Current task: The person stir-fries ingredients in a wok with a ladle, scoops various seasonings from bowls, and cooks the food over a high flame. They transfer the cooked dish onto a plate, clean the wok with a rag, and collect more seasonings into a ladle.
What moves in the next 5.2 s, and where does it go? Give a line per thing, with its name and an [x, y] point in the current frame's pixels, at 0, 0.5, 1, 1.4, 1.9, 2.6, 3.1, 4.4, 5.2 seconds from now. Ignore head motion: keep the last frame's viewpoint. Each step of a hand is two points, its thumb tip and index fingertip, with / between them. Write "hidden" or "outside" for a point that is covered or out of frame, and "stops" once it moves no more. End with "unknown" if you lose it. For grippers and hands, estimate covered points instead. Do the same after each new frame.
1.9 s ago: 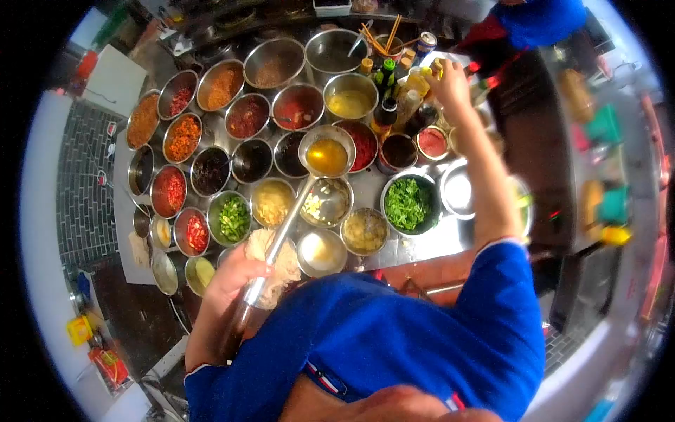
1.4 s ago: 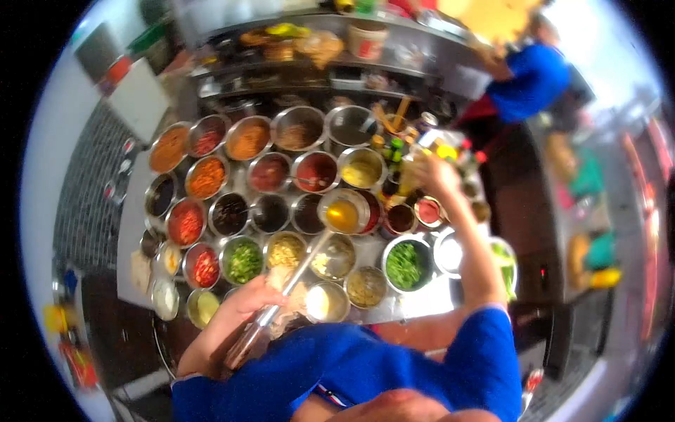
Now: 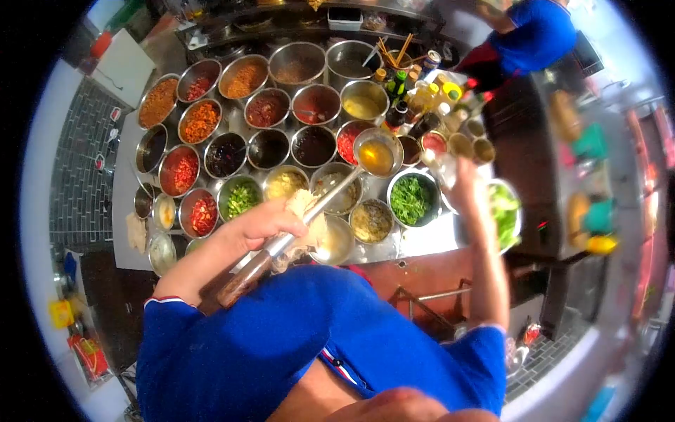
long steel ladle with wooden grip: [329, 197] [335, 205] [339, 196] [326, 181] [256, 202] [132, 194] [134, 189] [137, 188] outside
beige rag: [304, 222] [318, 223] [321, 216] [297, 218] [253, 245] [144, 203] [133, 279] [218, 348] outside
oil bottle with yellow cap: [447, 169] [454, 140] [447, 151] [455, 89] [425, 93] hidden hidden hidden hidden
left hand: [304, 230]/[312, 218] [318, 229]/[324, 223] [321, 223]/[325, 217] [301, 224]/[306, 204] [251, 241]/[256, 229] [145, 200]/[151, 199] [127, 274]/[130, 268] [211, 345]/[211, 339] outside
right hand: [445, 183]/[459, 162] [438, 141]/[439, 139] [440, 153]/[437, 144] [441, 94]/[467, 65] [411, 101]/[422, 80] [146, 221]/[149, 227] [147, 208]/[149, 206] [149, 187]/[152, 189] [219, 416]/[217, 407]

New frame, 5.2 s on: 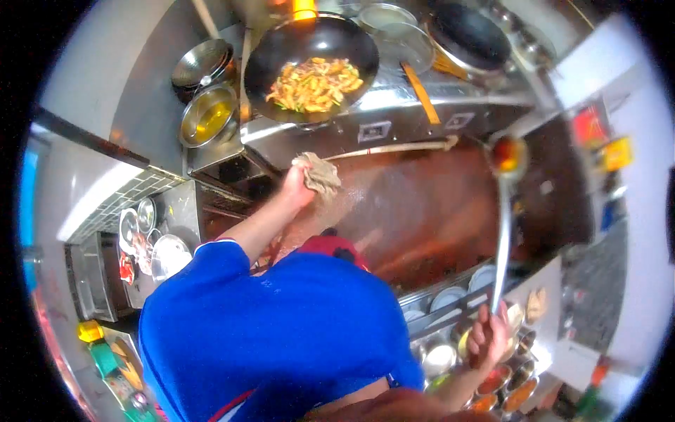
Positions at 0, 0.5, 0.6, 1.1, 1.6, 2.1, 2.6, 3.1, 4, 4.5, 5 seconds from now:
long steel ladle with wooden grip: [504, 222] [353, 82] [360, 85] [344, 60] [318, 22] [311, 21] [313, 20] [347, 48] outside outside outside
beige rag: [319, 174] [319, 135] [320, 137] [313, 86] [301, 95] [294, 83] [287, 76] [285, 64] [437, 290] [442, 317] [437, 338]
black wok: [311, 69] [317, 73] [319, 77] [308, 47] [306, 51] [306, 52] [306, 46] [315, 42] stops
left hand: [312, 164]/[321, 159] [307, 116]/[317, 119] [310, 120]/[317, 120] [300, 72]/[308, 72] [294, 80]/[299, 78] [286, 71]/[293, 73] [281, 67]/[289, 67] [288, 60]/[290, 61] [445, 286]/[450, 279] [452, 319]/[452, 313] [448, 341]/[446, 337]
right hand: [497, 316]/[494, 302] [372, 161]/[378, 136] [382, 168]/[387, 143] [395, 97]/[387, 75] [361, 40]/[348, 28] [352, 32]/[341, 24] [351, 37]/[340, 26] [347, 92]/[357, 80] outside outside outside

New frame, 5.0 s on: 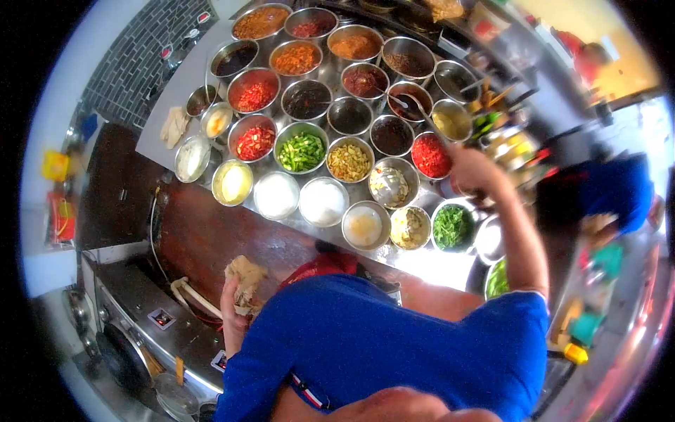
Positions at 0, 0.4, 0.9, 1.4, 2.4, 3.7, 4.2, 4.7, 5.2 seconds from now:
long steel ladle with wooden grip: [430, 124] [435, 127] [434, 135] [384, 82] [331, 52] [149, 295] outside outside outside
beige rag: [246, 283] [242, 284] [241, 282] [236, 294] [236, 344] [262, 398] outside outside outside
left hand: [236, 277]/[241, 266] [232, 276]/[236, 266] [230, 277]/[238, 267] [228, 294]/[227, 277] [235, 348]/[232, 337] [259, 403]/[249, 395] outside outside outside
right hand: [455, 167]/[452, 151] [455, 164]/[453, 151] [441, 190]/[444, 170] [410, 142]/[405, 122] [333, 84]/[334, 74] [193, 301]/[178, 274] [235, 417]/outside outside outside

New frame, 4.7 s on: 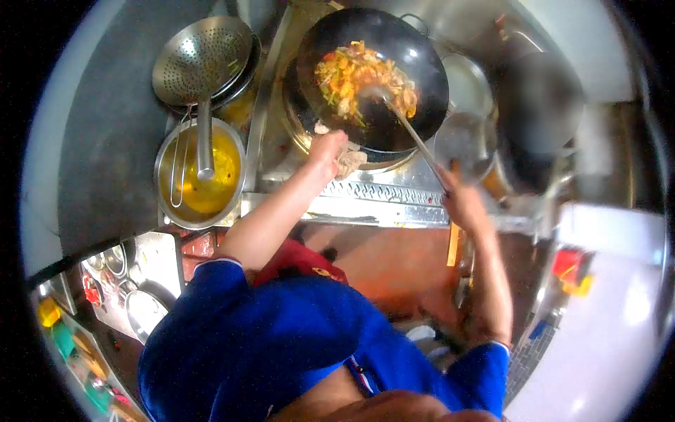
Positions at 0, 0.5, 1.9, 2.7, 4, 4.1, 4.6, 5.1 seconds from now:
long steel ladle with wooden grip: [409, 132] [390, 113] [424, 162] [446, 109] [408, 131] [412, 112] [415, 214] [441, 272]
beige rag: [346, 157] [347, 157] [334, 169] [341, 157] [335, 172] [326, 191] [322, 230] [341, 306]
black wok: [371, 80] [371, 79] [364, 88] [372, 80] [366, 88] [373, 95] [363, 118] [351, 185]
left hand: [344, 130]/[347, 136] [343, 138]/[343, 133] [327, 152]/[325, 145] [337, 132]/[335, 128] [326, 157]/[322, 151] [319, 173]/[316, 165] [314, 213]/[313, 211] [329, 292]/[326, 289]
right hand: [453, 200]/[443, 168] [401, 174]/[405, 141] [487, 228]/[469, 191] [437, 169]/[449, 141] [462, 198]/[448, 164] [452, 196]/[444, 160] [410, 300]/[422, 276] [426, 329]/[439, 304]

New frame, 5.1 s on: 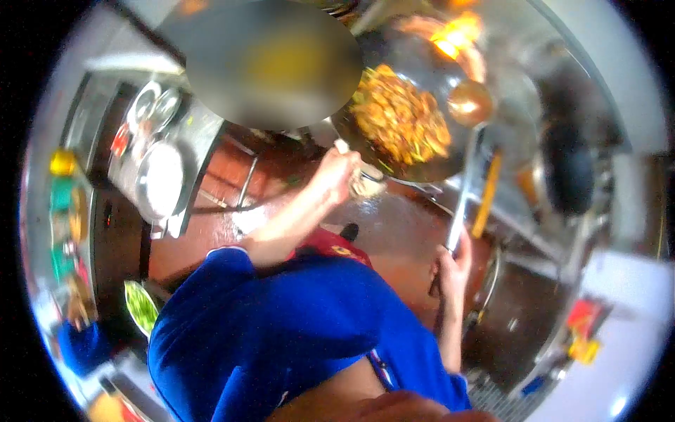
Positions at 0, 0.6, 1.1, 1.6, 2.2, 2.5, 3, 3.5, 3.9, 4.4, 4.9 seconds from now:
long steel ladle with wooden grip: [467, 174] [259, 158] [179, 304] [151, 285] [172, 182] [157, 201] [178, 314] [172, 307] [198, 223] [147, 256] [177, 327]
beige rag: [363, 181] [219, 292] [190, 339] [200, 343] [198, 345] [209, 343] [201, 345] [199, 355] [193, 353] [193, 353] [190, 343]
black wok: [403, 108] [190, 212] [148, 292] [149, 308] [141, 314] [150, 313] [147, 320] [142, 330] [135, 330] [137, 332] [135, 322]
left hand: [358, 159]/[357, 154] [211, 287]/[207, 269] [183, 338]/[176, 324] [192, 346]/[189, 347] [188, 351]/[188, 352] [198, 347]/[198, 347] [189, 347]/[179, 338] [185, 356]/[181, 355] [181, 358]/[173, 352] [179, 355]/[170, 350] [179, 347]/[165, 338]
right hand: [441, 246]/[459, 222] [319, 232]/[304, 198] [198, 316]/[204, 298] [157, 280]/[167, 269] [219, 190]/[201, 172] [231, 220]/[205, 201] [217, 319]/[207, 302] [217, 323]/[205, 300] [258, 251]/[240, 220] [205, 260]/[178, 246] [200, 329]/[192, 317]

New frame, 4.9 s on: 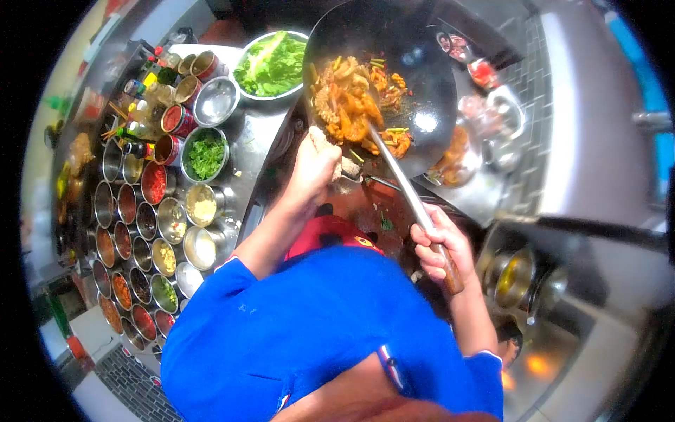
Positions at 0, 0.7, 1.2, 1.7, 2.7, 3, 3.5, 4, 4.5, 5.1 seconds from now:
long steel ladle with wooden grip: [399, 174] [487, 194] [491, 166] [395, 147] [470, 174] [473, 145] [438, 172] [485, 176] [460, 110] [482, 172]
beige rag: [345, 169] [342, 156] [336, 157] [340, 158] [327, 148] [331, 153] [365, 149] [381, 132] [385, 129] [392, 122]
black wok: [380, 90] [378, 77] [371, 78] [373, 78] [361, 71] [372, 76] [404, 79] [412, 74] [420, 74] [422, 73]
left hand: [338, 150]/[344, 126] [337, 135]/[337, 123] [327, 136]/[328, 123] [334, 141]/[340, 120] [321, 122]/[320, 112] [324, 130]/[324, 117] [359, 129]/[359, 115] [374, 116]/[371, 108] [379, 113]/[380, 100] [386, 107]/[385, 96]
right hand: [433, 229]/[418, 203] [485, 257]/[490, 233] [471, 244]/[486, 221] [414, 224]/[414, 194] [461, 243]/[474, 219] [459, 239]/[474, 211] [477, 249]/[471, 218] [521, 258]/[516, 225] [480, 183]/[481, 153] [500, 245]/[504, 217]

